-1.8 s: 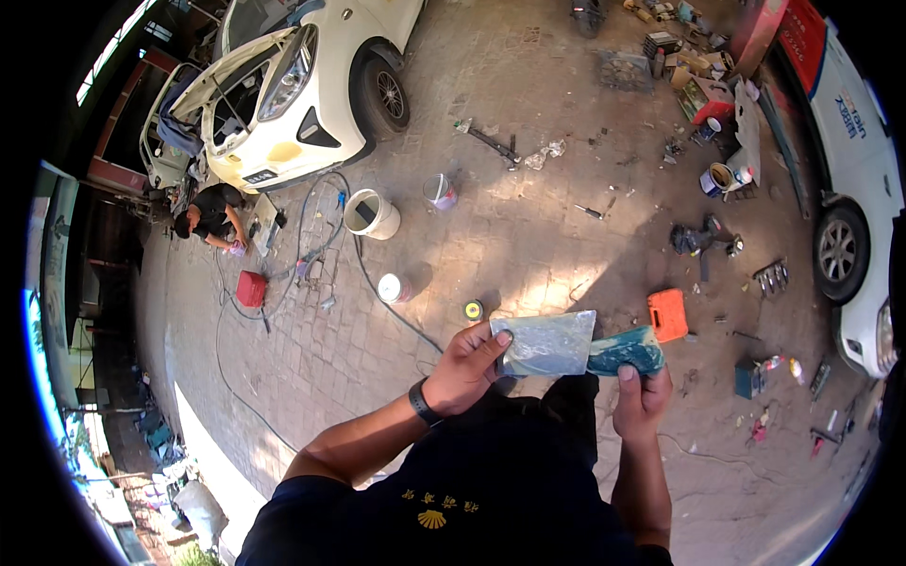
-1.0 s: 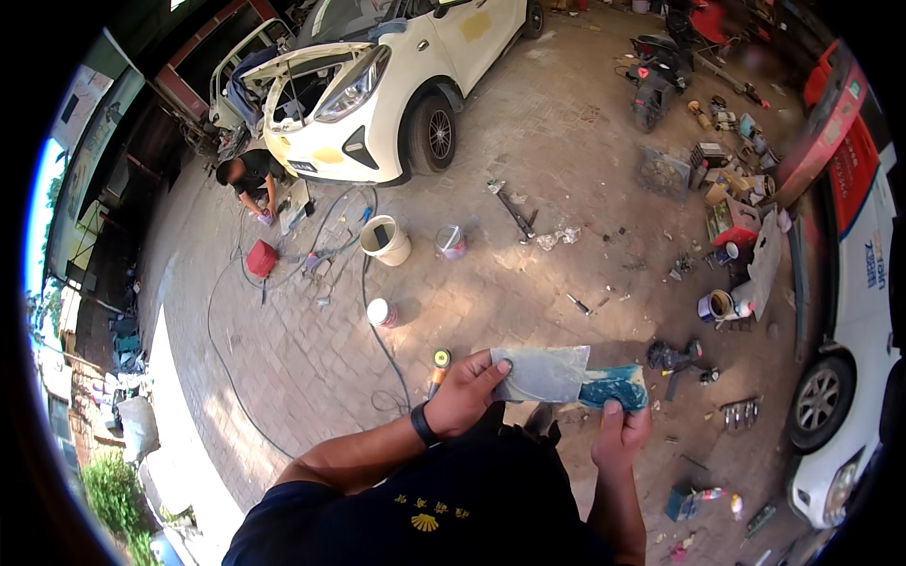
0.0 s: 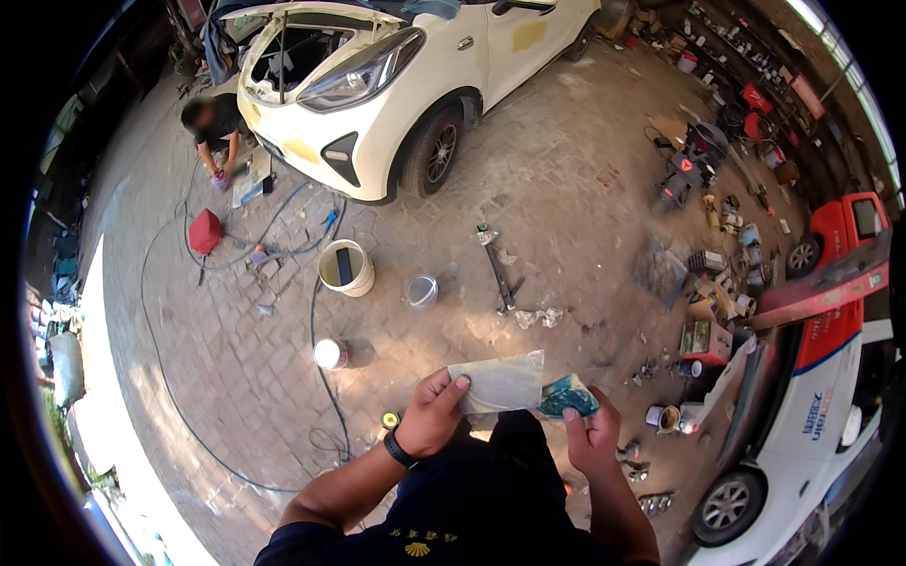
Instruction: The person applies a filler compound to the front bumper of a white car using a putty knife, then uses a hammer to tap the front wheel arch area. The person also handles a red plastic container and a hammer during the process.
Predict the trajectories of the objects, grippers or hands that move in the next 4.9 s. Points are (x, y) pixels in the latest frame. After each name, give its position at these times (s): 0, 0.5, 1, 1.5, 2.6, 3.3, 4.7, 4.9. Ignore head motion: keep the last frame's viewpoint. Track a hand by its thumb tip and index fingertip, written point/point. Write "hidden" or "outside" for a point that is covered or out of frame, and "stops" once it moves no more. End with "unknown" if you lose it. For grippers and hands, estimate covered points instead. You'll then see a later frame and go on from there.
gray metal putty blade: (498, 383) (503, 282) (552, 232) (555, 212) (518, 192) (492, 203) (344, 197) (365, 185)
teal putty spreader: (568, 398) (568, 283) (614, 216) (602, 219) (583, 196) (562, 175) (545, 134) (543, 107)
left hand: (465, 379)/(484, 375) (475, 293)/(487, 279) (526, 239)/(535, 231) (525, 221)/(540, 218) (485, 204)/(501, 202) (460, 216)/(473, 209) (320, 213)/(328, 204) (346, 195)/(353, 190)
right hand: (573, 408)/(573, 397) (576, 290)/(574, 282) (623, 228)/(614, 224) (615, 223)/(605, 219) (591, 207)/(586, 207) (570, 179)/(560, 182) (562, 130)/(554, 130) (559, 104)/(550, 105)

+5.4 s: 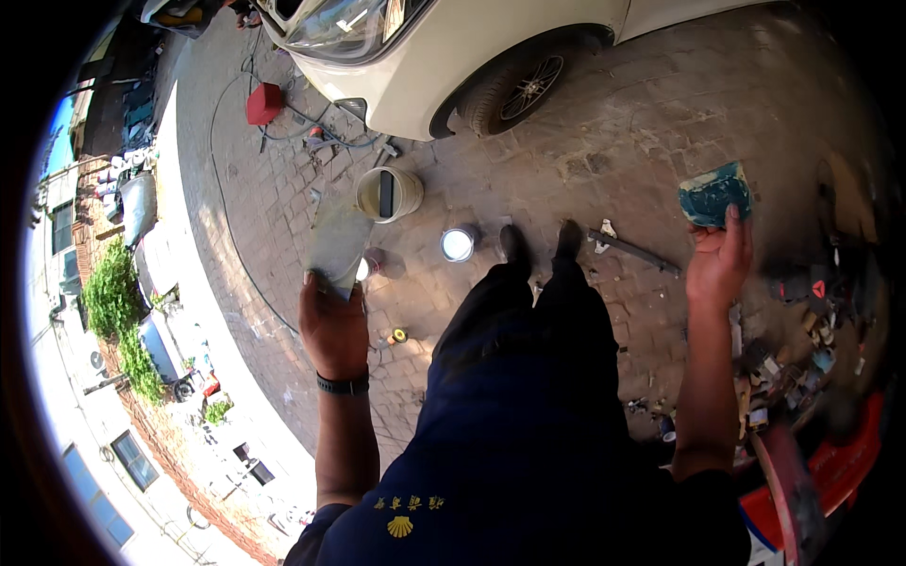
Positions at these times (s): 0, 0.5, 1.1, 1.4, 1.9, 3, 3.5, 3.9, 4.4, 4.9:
gray metal putty blade: (337, 246) (307, 254) (257, 259) (239, 262) (215, 210) (210, 204) (239, 230) (248, 217) (236, 198) (258, 121)
teal putty spreader: (715, 195) (633, 136) (276, 262) (249, 257) (220, 202) (213, 199) (239, 226) (248, 211) (237, 194) (261, 118)
red plastic container: (265, 103) (265, 103) (265, 103) (265, 103) (265, 103) (265, 103) (265, 103) (265, 103) (265, 103) (291, 105)
metal hammer: (263, 140) (263, 140) (263, 140) (263, 140) (263, 140) (263, 140) (263, 140) (274, 130) (249, 102) (277, 85)
left hand: (306, 282)/(318, 263) (282, 290)/(289, 276) (259, 288)/(264, 276) (245, 284)/(248, 274) (216, 210)/(218, 211) (209, 203)/(213, 206) (234, 228)/(237, 231) (241, 214)/(244, 217) (232, 196)/(235, 199) (257, 123)/(262, 120)
right hand: (736, 210)/(723, 197) (660, 141)/(645, 131) (279, 260)/(282, 258) (248, 255)/(255, 260) (218, 198)/(229, 195) (230, 126)/(231, 127) (260, 148)/(266, 145) (275, 140)/(280, 141) (252, 108)/(254, 106) (283, 86)/(284, 89)

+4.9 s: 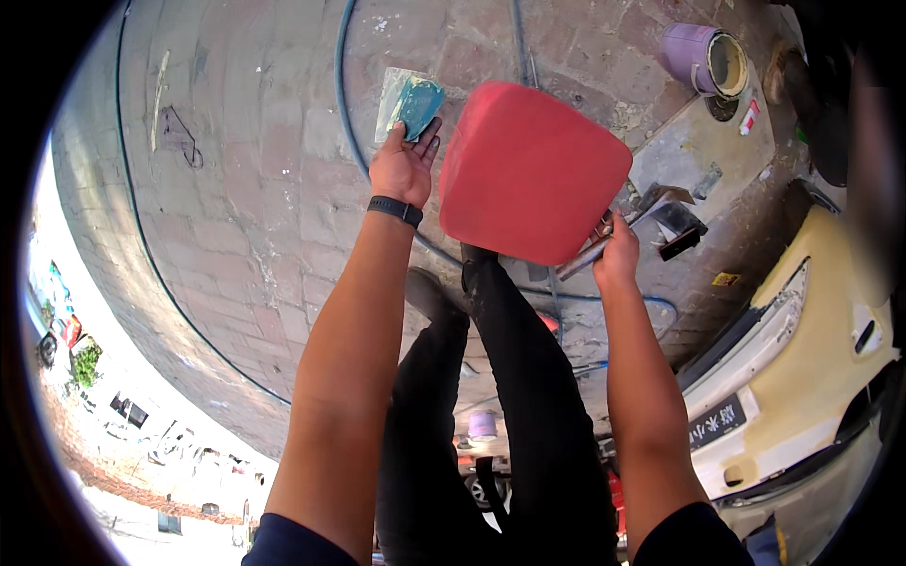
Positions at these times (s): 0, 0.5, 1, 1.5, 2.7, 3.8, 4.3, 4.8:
gray metal putty blade: (395, 103) hidden hidden hidden (631, 483) (548, 414) (577, 415) (611, 424)
teal putty spreader: (418, 106) hidden hidden hidden (627, 485) (548, 415) (575, 418) (608, 424)
red plastic container: (532, 173) (505, 178) (551, 483) (574, 528) (604, 506) (560, 429) (565, 433) hidden
metal hammer: (630, 222) (647, 278) (596, 527) (538, 539) (587, 529) (579, 437) (605, 424) (655, 429)
left hand: (398, 126)/(414, 116) (398, 112)/(435, 115) (467, 456)/(484, 387) (627, 513)/(617, 496) (629, 486)/(623, 485) (550, 417)/(545, 415) (578, 418)/(575, 412) (613, 423)/(613, 418)
right hand: (617, 209)/(606, 213) (617, 261)/(590, 275) (592, 551)/(575, 546) (546, 552)/(538, 546) (582, 523)/(582, 524) (571, 433)/(564, 436) (601, 420)/(594, 422) (653, 427)/(650, 426)

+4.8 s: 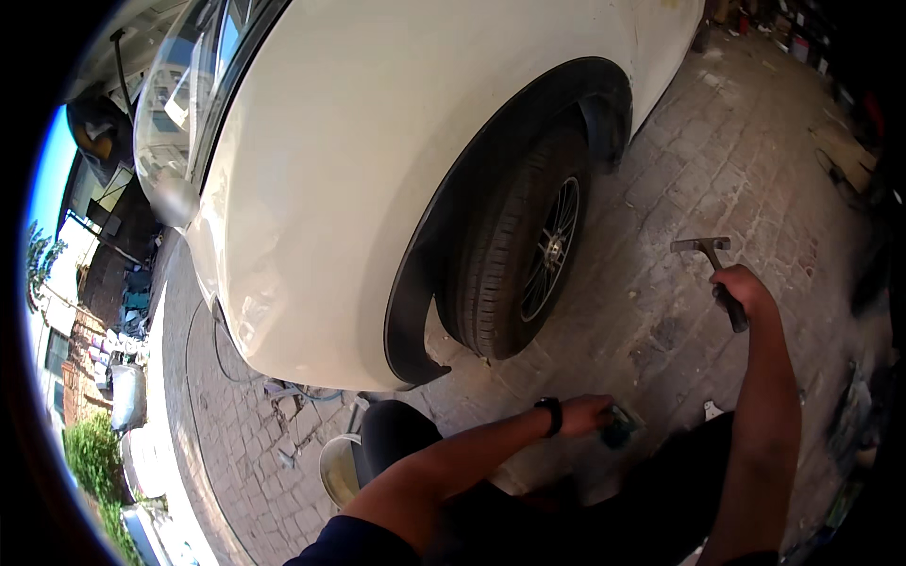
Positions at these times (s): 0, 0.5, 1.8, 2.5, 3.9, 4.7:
gray metal putty blade: (626, 423) (529, 381) (565, 400) (557, 394) stops
teal putty spreader: (616, 430) (528, 399) (556, 407) (549, 398) (550, 393) (552, 391)
metal hammer: (718, 269) (800, 275) (597, 232) (597, 218) (569, 243) (563, 235)
left hand: (608, 417)/(607, 411) (504, 398)/(517, 379) (539, 414)/(546, 398) (536, 403)/(541, 390) stops
right hand: (711, 278)/(713, 286) (756, 306)/(752, 308) (581, 261)/(581, 271) (571, 245)/(567, 260) (548, 263)/(557, 263) (550, 251)/(555, 236)

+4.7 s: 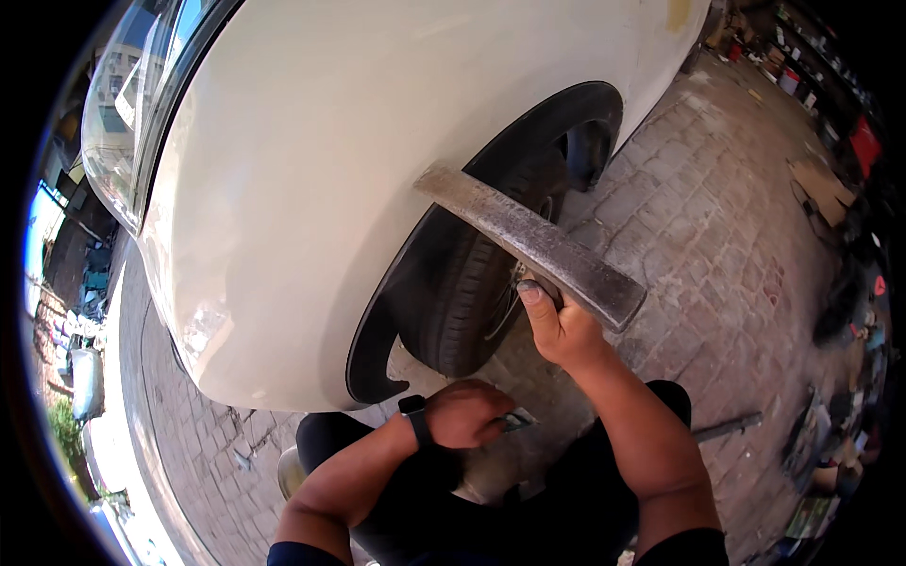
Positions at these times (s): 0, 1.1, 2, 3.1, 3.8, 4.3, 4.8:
metal hammer: (539, 276) (609, 210) (611, 188) (603, 179) (628, 160) (634, 152) (674, 124)
right hand: (524, 292)/(530, 275) (571, 232)/(560, 262) (601, 207)/(579, 241) (582, 204)/(566, 239) (614, 172)/(587, 208) (616, 158)/(588, 196) (672, 133)/(632, 157)

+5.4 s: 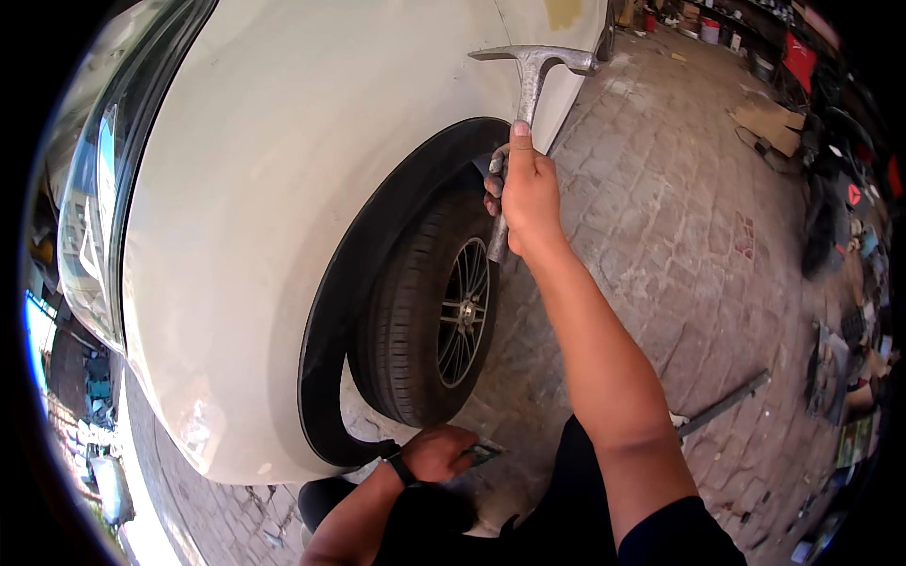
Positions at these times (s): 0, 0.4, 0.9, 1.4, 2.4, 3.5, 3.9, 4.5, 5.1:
teal putty spreader: (480, 456) (478, 455) (482, 455) (482, 454) (479, 454) (482, 455) (489, 455) (497, 458) (498, 457)
metal hammer: (525, 113) (552, 92) (604, 107) (548, 97) (568, 97) (555, 91) (514, 141) (453, 204) (461, 194)
left hand: (472, 458)/(469, 448) (470, 457)/(469, 446) (473, 459)/(471, 448) (475, 458)/(472, 447) (472, 457)/(469, 448) (474, 456)/(472, 447) (480, 458)/(480, 448) (484, 461)/(488, 451) (485, 461)/(488, 451)
right hand: (531, 118)/(502, 157) (542, 101)/(526, 136) (576, 150)/(562, 180) (544, 137)/(522, 164) (556, 124)/(533, 154) (538, 126)/(517, 161) (504, 238)/(488, 256) (466, 304)/(465, 306) (467, 289)/(469, 292)

